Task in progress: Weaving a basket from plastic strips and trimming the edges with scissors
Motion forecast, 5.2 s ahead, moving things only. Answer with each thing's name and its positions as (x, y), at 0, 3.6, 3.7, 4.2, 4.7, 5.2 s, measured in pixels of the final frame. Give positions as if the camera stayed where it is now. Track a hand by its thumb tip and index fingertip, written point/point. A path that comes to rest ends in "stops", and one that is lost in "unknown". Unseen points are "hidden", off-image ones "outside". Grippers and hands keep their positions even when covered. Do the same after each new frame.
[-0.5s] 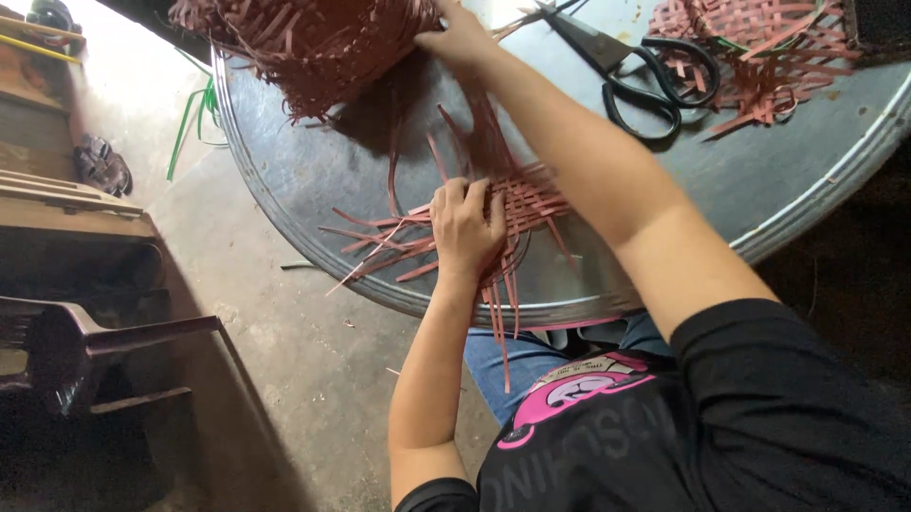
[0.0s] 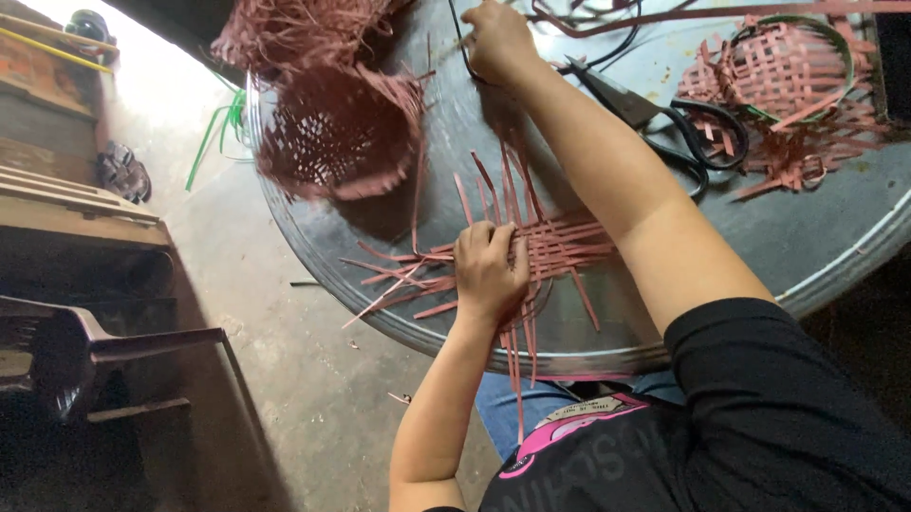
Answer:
long pink plastic strip: hidden hidden (734, 91) (543, 181) (677, 204) (596, 169)
left hand: (521, 239)/(512, 231) (546, 195)/(544, 174) (553, 178)/(553, 154) (438, 165)/(449, 131) (372, 184)/(416, 181) (568, 179)/(604, 230)

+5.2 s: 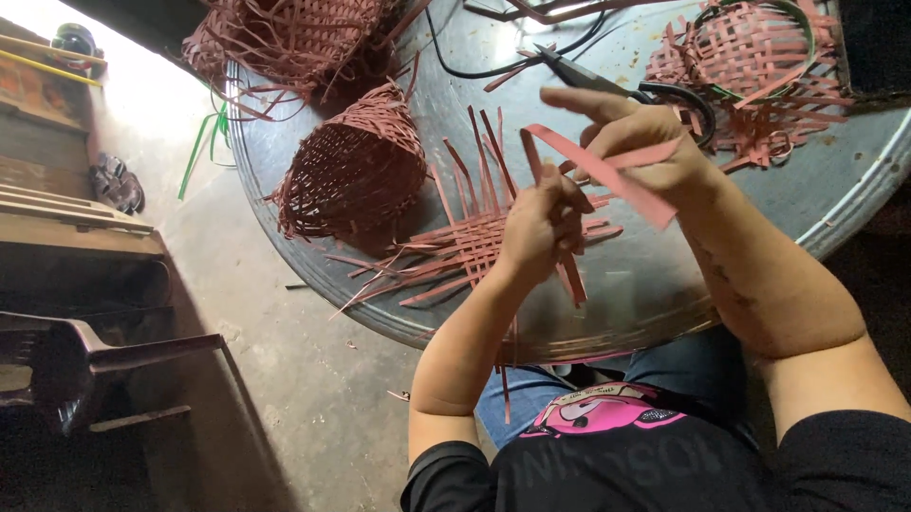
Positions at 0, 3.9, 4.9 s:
long pink plastic strip: (569, 149) (612, 104) (677, 147)
left hand: (544, 162)/(582, 212) (568, 212)/(566, 209) (567, 215)/(583, 203)

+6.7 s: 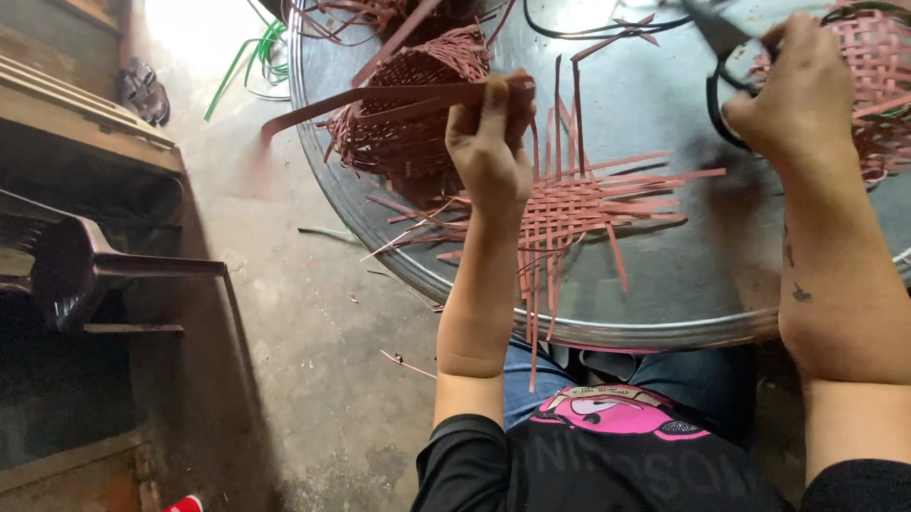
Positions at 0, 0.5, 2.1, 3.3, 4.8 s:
black-handled scissors: (735, 60) (603, 170) (615, 172) (679, 83) (752, 42)
long pink plastic strip: (413, 94) (373, 86) (379, 78) hidden hidden
left hand: (496, 90)/(497, 81) (449, 77)/(452, 63) (458, 85)/(464, 70) outside unknown
right hand: (749, 94)/(775, 45) (640, 204)/(602, 204) (662, 202)/(637, 212) (691, 89)/(649, 123) (752, 19)/(705, 89)

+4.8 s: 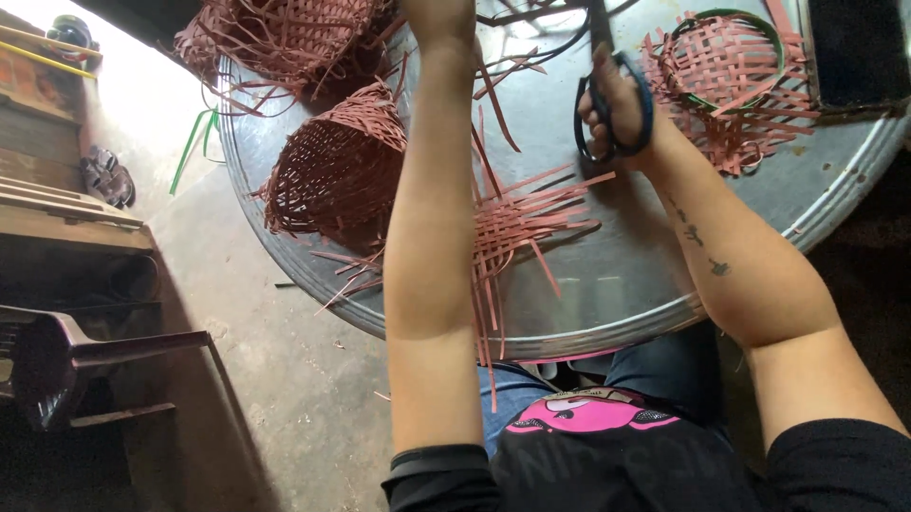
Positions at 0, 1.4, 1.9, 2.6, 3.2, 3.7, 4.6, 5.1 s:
black-handled scissors: (605, 68) (593, 75) (590, 72) (583, 75) (546, 128) (510, 178) (509, 190) (510, 191)
long pink plastic strip: hidden (431, 18) outside outside (406, 17) (291, 123) (340, 119) (351, 109)
right hand: (599, 49)/(584, 111) (571, 84)/(580, 110) (566, 85)/(602, 111) (563, 88)/(583, 115) (541, 163)/(538, 147) (514, 235)/(523, 190) (521, 236)/(508, 201) (520, 237)/(510, 203)

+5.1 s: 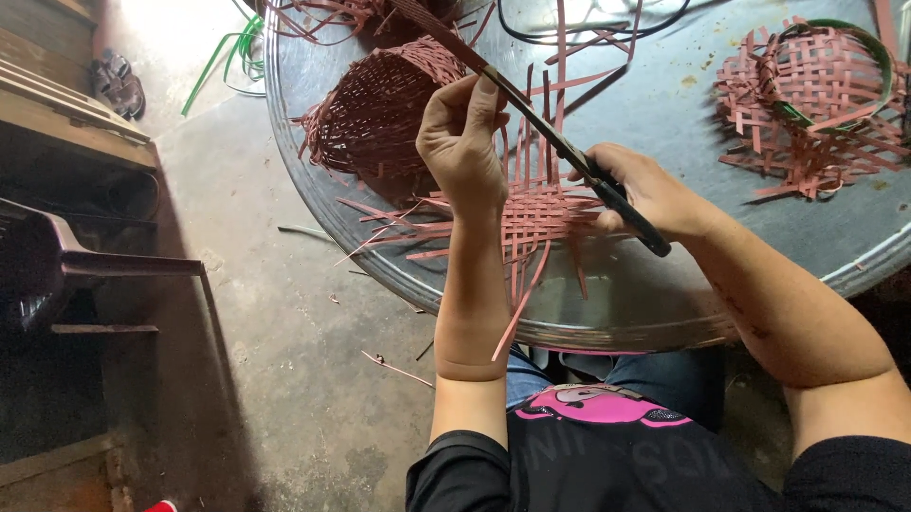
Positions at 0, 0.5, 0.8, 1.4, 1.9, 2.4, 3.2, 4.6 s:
long pink plastic strip: (448, 40) (458, 41) (459, 42) (460, 42) (457, 45) (454, 42) (409, 56) (426, 54)
left hand: (486, 85)/(483, 82) (497, 86)/(491, 82) (497, 87)/(491, 83) (497, 86)/(492, 83) (492, 87)/(489, 85) (486, 90)/(486, 82) (418, 88)/(412, 77) (457, 85)/(459, 87)
right hand: (592, 217)/(575, 182) (619, 217)/(572, 184) (614, 220)/(572, 179) (616, 210)/(579, 188) (604, 208)/(591, 195) (588, 206)/(601, 192) (588, 217)/(615, 197) (594, 202)/(606, 188)

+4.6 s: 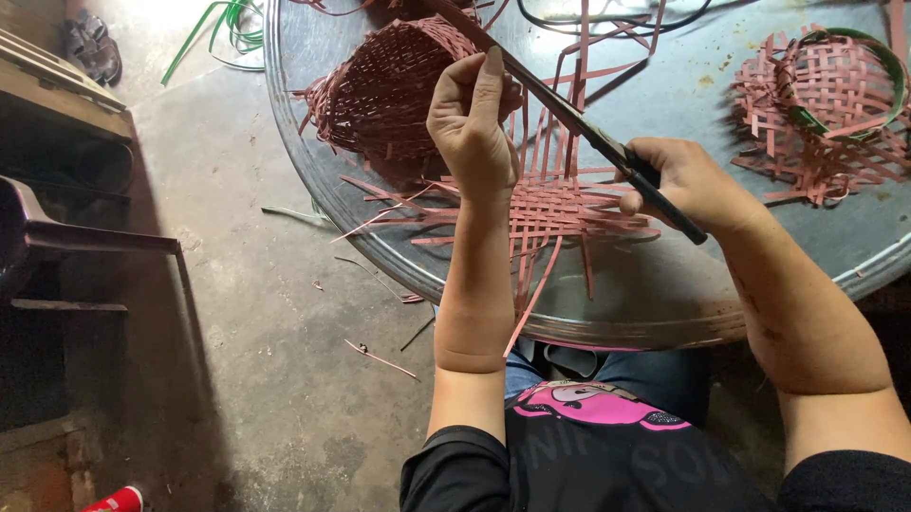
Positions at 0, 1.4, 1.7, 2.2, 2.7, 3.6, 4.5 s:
long pink plastic strip: (463, 24) (435, 49) (433, 59) (526, 55) (511, 70) (516, 67) (508, 65)
right hand: (615, 196)/(624, 183) (617, 200)/(631, 155) (612, 203)/(631, 166) (607, 196)/(633, 177) (614, 195)/(636, 169) (626, 195)/(641, 172) (620, 196)/(643, 179)

